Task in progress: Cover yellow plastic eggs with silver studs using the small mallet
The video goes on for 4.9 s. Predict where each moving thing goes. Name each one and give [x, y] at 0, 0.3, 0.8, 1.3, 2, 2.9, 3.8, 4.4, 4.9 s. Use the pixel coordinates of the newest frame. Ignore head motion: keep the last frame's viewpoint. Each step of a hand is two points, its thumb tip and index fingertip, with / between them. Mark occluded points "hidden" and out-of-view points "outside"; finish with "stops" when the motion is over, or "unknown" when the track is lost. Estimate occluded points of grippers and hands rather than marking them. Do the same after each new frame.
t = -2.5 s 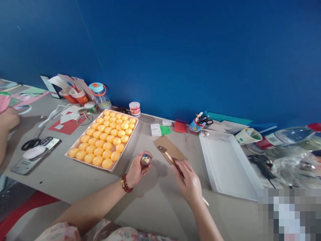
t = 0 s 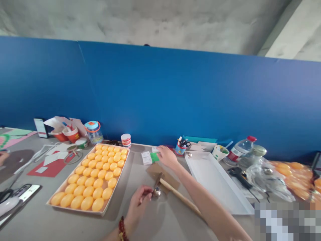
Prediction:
small white stud box: [155, 149] [151, 159] [142, 184] [145, 188] [141, 182] [147, 180] [149, 174] [142, 171] [140, 158]
left hand: [153, 194]/[154, 192] [149, 188]/[150, 190] [147, 188]/[143, 175] [149, 193]/[148, 186] [144, 185]/[145, 180] [141, 185]/[149, 172] [148, 177]/[149, 170] [138, 168]/[141, 173] unknown
right hand: [159, 154]/[157, 150] [151, 151]/[151, 148] [144, 171]/[147, 181] [150, 191]/[147, 183] [148, 174]/[147, 178] [151, 176]/[146, 176] [156, 174]/[150, 173] [162, 179]/[155, 176] [163, 183]/[155, 179]

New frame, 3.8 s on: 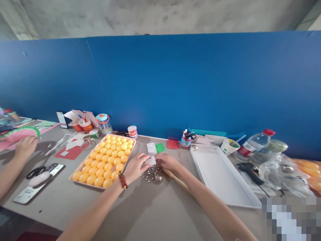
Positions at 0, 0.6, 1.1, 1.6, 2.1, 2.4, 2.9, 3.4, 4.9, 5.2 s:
silver-studded egg: [159, 179] [159, 179] [159, 179] [159, 179] [159, 179] [159, 179] [158, 178] [158, 177] [150, 184] [152, 187]
small wooden-handled mallet: [177, 179] [177, 179] hidden hidden hidden hidden hidden [180, 183] [191, 187] [191, 187]
small white stud box: [151, 161] [144, 157] [144, 147] [143, 140] [143, 135] stops
left hand: [150, 164]/[152, 158] [141, 156]/[145, 160] unknown
right hand: [159, 163]/[153, 162] [165, 168]/[158, 164] [165, 171]/[158, 167] [163, 170]/[159, 169] [163, 170]/[158, 168] [163, 170]/[158, 169] [165, 171]/[162, 162] [168, 178]/[166, 170] [179, 174]/[177, 170] [151, 194]/[152, 178]

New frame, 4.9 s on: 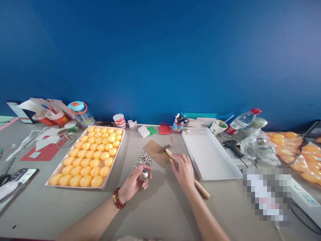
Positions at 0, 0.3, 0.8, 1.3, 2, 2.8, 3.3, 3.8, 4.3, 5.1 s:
silver-studded egg: [144, 175] [146, 179] [150, 177] [150, 177] [149, 181] [149, 176] stops
left hand: [143, 168]/[150, 171] [145, 171]/[151, 164] [148, 176]/[150, 169] [152, 181]/[154, 169] [151, 183]/[154, 174] [151, 183]/[150, 171] [150, 178]/[150, 166] [150, 177]/[151, 169] stops
right hand: [173, 160]/[171, 157] [146, 186]/[146, 171] [150, 183]/[150, 170] [152, 181]/[151, 173] [149, 188]/[149, 175] [153, 156]/[152, 158] [154, 172]/[154, 175] stops

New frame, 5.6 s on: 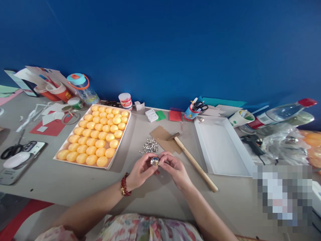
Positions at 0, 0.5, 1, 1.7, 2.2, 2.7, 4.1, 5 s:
silver-studded egg: [155, 161] [155, 162] [155, 162] [155, 161] [154, 161] [154, 161] [152, 158] [147, 150]
small wooden-handled mallet: [193, 161] [193, 161] [193, 161] [193, 161] [193, 161] [193, 161] [193, 161] [177, 166]
left hand: [157, 166]/[158, 159] [157, 166]/[158, 159] [157, 166]/[157, 160] [157, 166]/[156, 159] [156, 165]/[156, 159] [156, 166]/[156, 159] [152, 163]/[154, 154] [149, 154]/[149, 146]
right hand: [161, 162]/[161, 165] [161, 162]/[161, 165] [161, 163]/[161, 166] [161, 163]/[160, 166] [161, 162]/[160, 165] [160, 163]/[160, 165] [186, 154]/[184, 145] [171, 161]/[167, 155]

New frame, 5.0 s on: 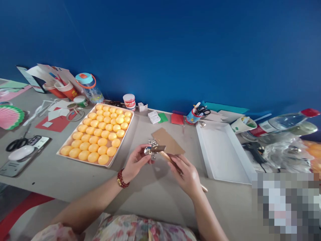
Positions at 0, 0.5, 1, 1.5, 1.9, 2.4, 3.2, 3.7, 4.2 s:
silver-studded egg: [148, 151] [148, 150] [148, 150] [143, 147] [143, 153] [149, 158] [154, 161] stops
small wooden-handled mallet: [178, 168] [177, 168] [177, 167] [188, 162] [190, 166] stops
left hand: [151, 155]/[151, 147] [150, 155]/[151, 146] [149, 154]/[150, 146] [145, 150]/[146, 143] [147, 153]/[148, 150] [151, 162]/[151, 155] [154, 164]/[157, 154] [157, 166]/[159, 155] [157, 168]/[159, 156]
right hand: [172, 164]/[168, 157] [172, 164]/[168, 157] [172, 164]/[167, 157] [181, 155]/[179, 148] [179, 155]/[177, 149] [157, 160]/[155, 161] [164, 161]/[165, 161] [162, 167]/[162, 167] [161, 166]/[161, 167]

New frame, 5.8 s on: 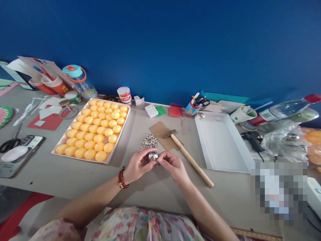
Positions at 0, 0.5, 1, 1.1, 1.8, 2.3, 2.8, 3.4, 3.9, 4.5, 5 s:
silver-studded egg: [153, 157] [153, 157] [154, 159] [154, 158] [148, 149] [146, 146] stops
small wooden-handled mallet: [189, 157] [189, 157] [189, 157] [189, 157] [188, 154] [177, 162] [177, 162] [175, 164] stops
left hand: [156, 162]/[158, 151] [155, 163]/[157, 152] [156, 164]/[158, 151] [156, 163]/[158, 151] [149, 154]/[152, 144] [146, 147]/[150, 142] [146, 149]/[150, 143] [144, 146]/[151, 140] [145, 147]/[150, 140] [146, 150]/[150, 140] [147, 150]/[151, 139]
right hand: [159, 158]/[160, 161] [158, 159]/[159, 162] [159, 161]/[163, 165] [166, 158]/[167, 165] [182, 147]/[180, 140] [170, 159]/[165, 153] stops

